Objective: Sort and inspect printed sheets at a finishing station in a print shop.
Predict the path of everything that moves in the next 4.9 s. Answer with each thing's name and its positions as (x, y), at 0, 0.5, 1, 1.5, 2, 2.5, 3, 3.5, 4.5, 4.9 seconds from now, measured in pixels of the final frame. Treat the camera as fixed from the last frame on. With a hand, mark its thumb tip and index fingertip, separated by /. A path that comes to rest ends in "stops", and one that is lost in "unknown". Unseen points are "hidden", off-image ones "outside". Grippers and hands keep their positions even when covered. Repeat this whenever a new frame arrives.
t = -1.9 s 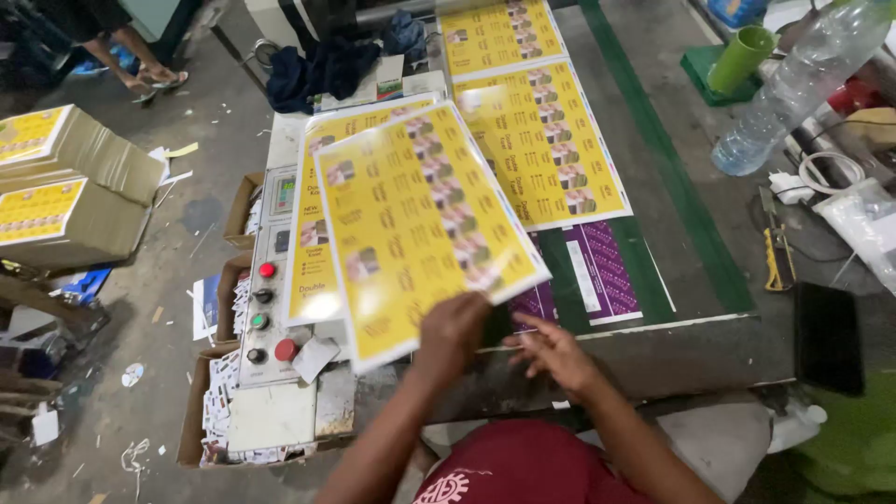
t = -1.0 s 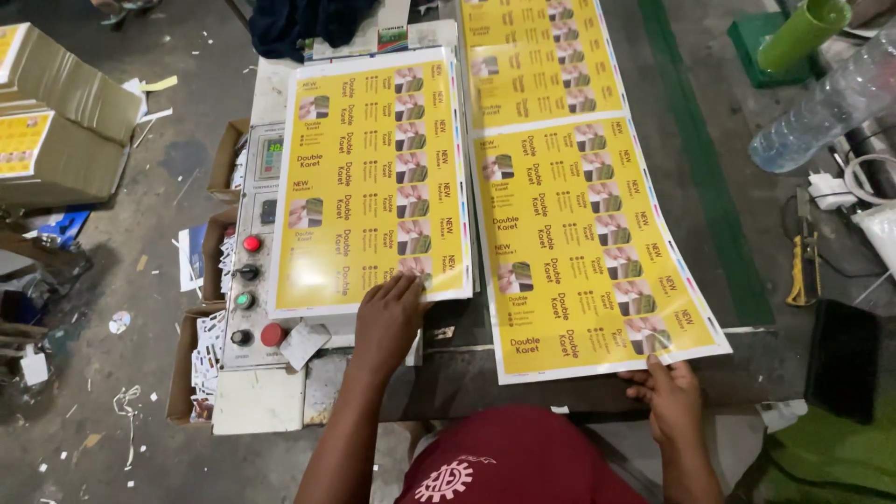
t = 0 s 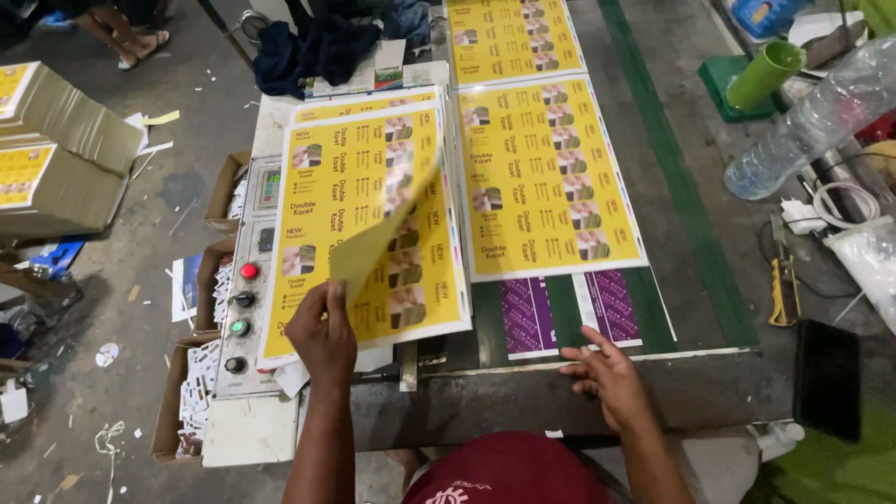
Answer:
yellow printed sheet: (357, 224) (449, 278) (578, 285) (565, 247) (543, 138) (543, 138) (543, 138) (543, 138) (543, 138) hidden
yellow printed sheet: (420, 266) (420, 266) (385, 240) (375, 237) (402, 258) (481, 271) (576, 278) (570, 261) (532, 117) (532, 117)
yellow printed sheet: hidden hidden (364, 126) (364, 126) (364, 126) (364, 126) (364, 126) (373, 213) (453, 265) (526, 267)
left hand: (338, 284)/(340, 289) (551, 394)/(543, 356) (441, 333)/(407, 303) (420, 348)/(425, 325) (459, 356)/(463, 343) (507, 365)/(500, 334) (426, 330)/(415, 301) (408, 304)/(407, 300) (557, 377)/(548, 370) (461, 329)/(461, 318)
right hand: (586, 352)/(585, 329) (560, 361)/(553, 357) (684, 386)/(682, 377) (650, 342)/(652, 331) (597, 344)/(597, 329) (594, 375)/(586, 362) (676, 396)/(670, 386) (656, 373)/(655, 367) (558, 365)/(544, 354) (633, 373)/(633, 368)

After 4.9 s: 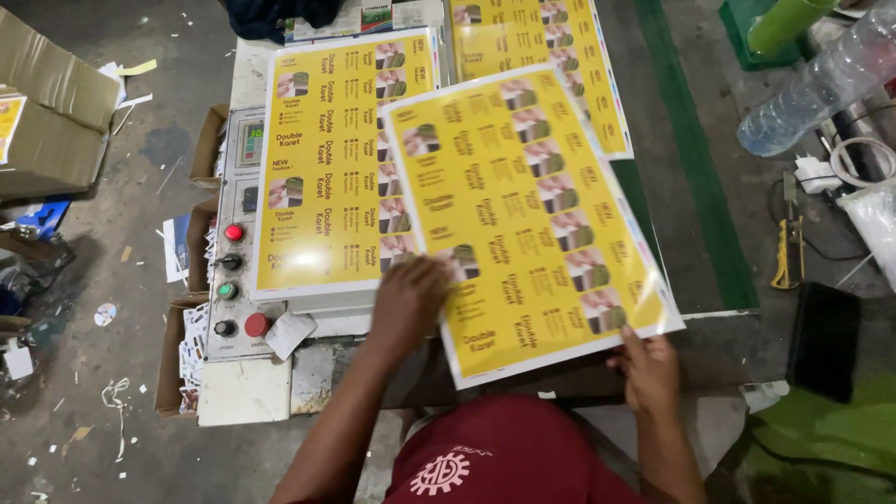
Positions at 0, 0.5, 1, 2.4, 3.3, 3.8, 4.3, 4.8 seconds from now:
yellow printed sheet: (521, 221) (580, 235) (556, 185) (511, 42) (511, 42) (511, 42) hidden hidden
yellow printed sheet: (336, 165) (349, 157) (336, 174) (587, 237) (518, 53) stops
yellow printed sheet: hidden hidden (413, 243) (353, 180) (348, 195) (439, 234) (552, 236) (577, 243)
yellow printed sheet: hidden hidden hidden hidden (307, 170) (307, 170) (307, 170) (342, 162)
left hand: (454, 286)/(454, 275) (396, 280)/(395, 269) (357, 246)/(354, 251) (406, 302)/(404, 286) (407, 281)/(405, 279) (547, 349)/(533, 337) (424, 289)/(409, 246) (390, 251)/(386, 252)
right hand: (627, 328)/(627, 323) (672, 356)/(669, 350) (641, 293)/(640, 289) (691, 351)/(686, 344) (629, 313)/(635, 296) (554, 332)/(546, 324) (658, 341)/(652, 329) (666, 360)/(661, 347)

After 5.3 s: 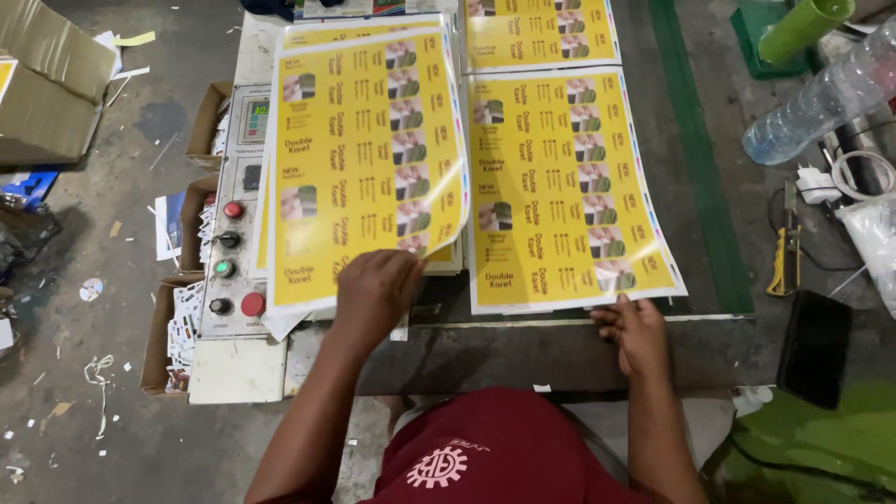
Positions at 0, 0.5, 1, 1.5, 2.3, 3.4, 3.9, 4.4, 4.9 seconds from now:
yellow printed sheet: (566, 189) (571, 105) (571, 105) (571, 105) (571, 105) hidden hidden hidden hidden
yellow printed sheet: (370, 168) (430, 215) (507, 232) (581, 242) (563, 179) (549, 39) stops
yellow printed sheet: (336, 34) (336, 34) (336, 34) (336, 34) (372, 163) (539, 219) (592, 236) (572, 218) (547, 142)
left hand: (419, 266)/(414, 264) (534, 327)/(523, 328) (472, 288)/(470, 284) (422, 271)/(413, 265) (427, 259)/(420, 263) (478, 294)/(475, 293) (421, 277)/(422, 258) (416, 271)/(419, 251) (416, 263)/(410, 273)
right hand: (624, 299)/(622, 290) (560, 339)/(551, 315) (629, 338)/(625, 324) (683, 361)/(681, 346) (642, 282)/(645, 271) (652, 331)/(647, 321) (689, 349)/(685, 338) (659, 328)/(654, 318) (631, 238)/(633, 229)

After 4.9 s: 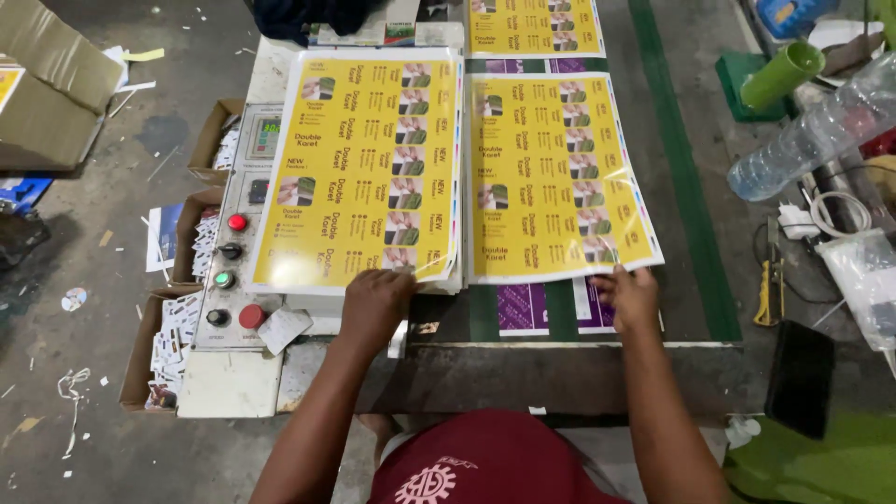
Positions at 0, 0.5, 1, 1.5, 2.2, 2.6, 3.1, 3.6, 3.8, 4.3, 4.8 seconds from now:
yellow printed sheet: (557, 175) outside outside outside outside outside outside hidden hidden hidden hidden
yellow printed sheet: (367, 168) (356, 156) (439, 210) (564, 217) (555, 150) (558, 71) stops
yellow printed sheet: hidden (433, 250) (433, 250) (433, 250) (360, 163) (413, 239) (560, 243) (583, 250) (585, 221) (647, 130) (647, 130)
yellow printed sheet: hidden hidden hidden hidden (441, 269) (441, 269) (441, 269) (382, 169) (388, 173) (424, 176) (494, 241)
left hand: (414, 282)/(407, 291) (386, 267)/(387, 265) (521, 342)/(512, 328) (418, 292)/(405, 259) (397, 277)/(400, 269) (506, 356)/(503, 342) (436, 299)/(408, 254) (393, 292)/(392, 289) (409, 298)/(405, 290) (402, 291)/(406, 278) (516, 340)/(511, 314)
right hand: (620, 268)/(622, 258) (602, 207)/(616, 203) (531, 321)/(517, 313) (641, 332)/(636, 324) (619, 237)/(618, 233) (533, 341)/(520, 323) (650, 351)/(646, 338) (636, 367)/(630, 361) (629, 323)/(630, 316) (591, 313)/(588, 295) (572, 332)/(563, 321)

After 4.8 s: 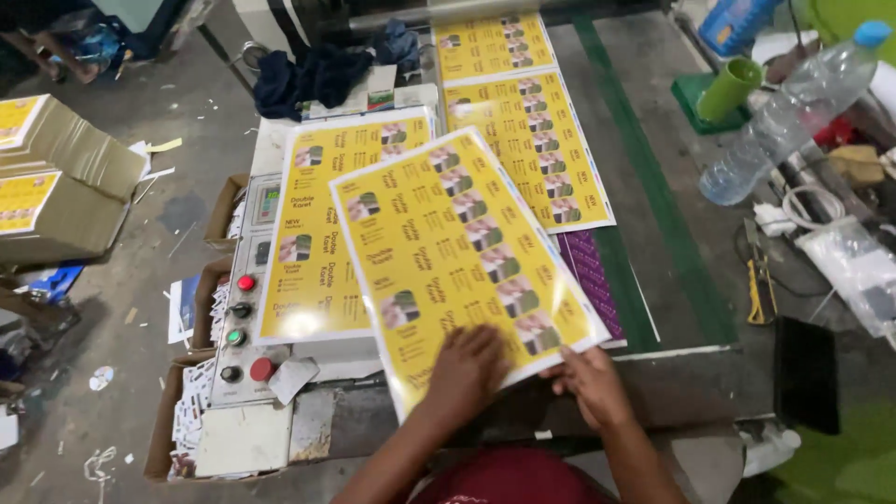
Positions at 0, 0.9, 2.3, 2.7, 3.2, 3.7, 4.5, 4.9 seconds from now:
yellow printed sheet: (459, 269) (548, 272) (499, 144) (499, 144) (499, 144) (499, 144) hidden hidden
yellow printed sheet: (319, 231) (359, 224) (513, 284) (558, 284) (537, 252) (490, 151) stops
yellow printed sheet: hidden hidden (343, 225) (354, 222) (355, 227) (356, 223) (431, 297) (560, 289)
left hand: (506, 363)/(500, 339) (400, 336)/(396, 334) (419, 355)/(395, 312) (381, 321)/(382, 319) (391, 336)/(392, 337) (328, 298)/(323, 315) (507, 392)/(504, 373) (387, 351)/(380, 322)
right hand: (566, 353)/(557, 342) (639, 380)/(637, 371) (651, 386)/(643, 373) (692, 412)/(687, 406) (649, 354)/(648, 346) (629, 355)/(634, 337) (560, 376)/(556, 371) (677, 396)/(671, 391)

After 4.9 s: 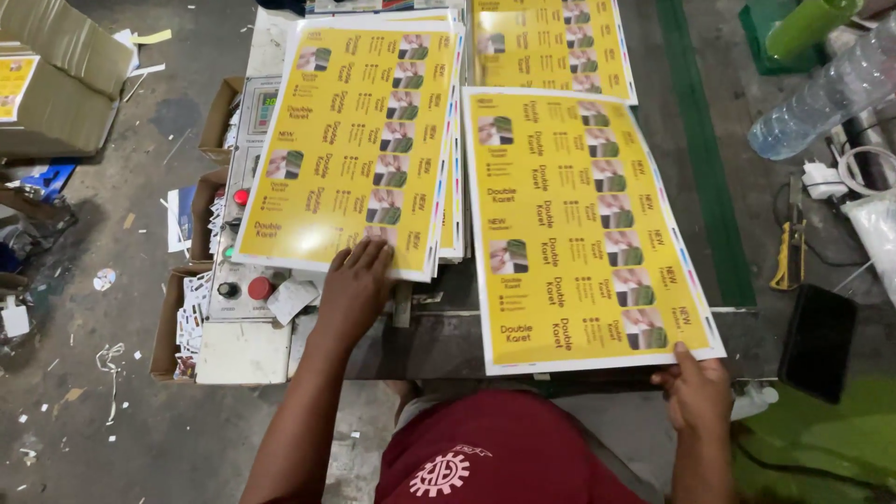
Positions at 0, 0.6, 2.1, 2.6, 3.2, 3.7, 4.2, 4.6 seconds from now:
yellow printed sheet: (581, 231) (570, 168) (542, 49) (542, 49) (542, 49) (542, 49) hidden hidden
yellow printed sheet: (350, 147) (353, 146) (576, 230) (567, 192) (525, 53) stops
yellow printed sheet: hidden (422, 249) (349, 137) (358, 138) (302, 135) (491, 193) (589, 226) (566, 218)
yellow printed sheet: hidden hidden hidden (429, 228) (429, 228) (429, 228) (429, 228) (354, 143)
left hand: (391, 280)/(385, 250) (370, 269)/(373, 261) (386, 266)/(383, 255) (375, 253)/(373, 253) (357, 210)/(358, 215) (502, 310)/(499, 289) (384, 280)/(383, 251) (378, 251)/(374, 243)
right hand: (681, 348)/(676, 342) (642, 268)/(637, 262) (689, 357)/(687, 346) (658, 299)/(658, 293) (607, 298)/(604, 279) (596, 306)/(596, 289) (693, 347)/(695, 320) (652, 334)/(648, 328)

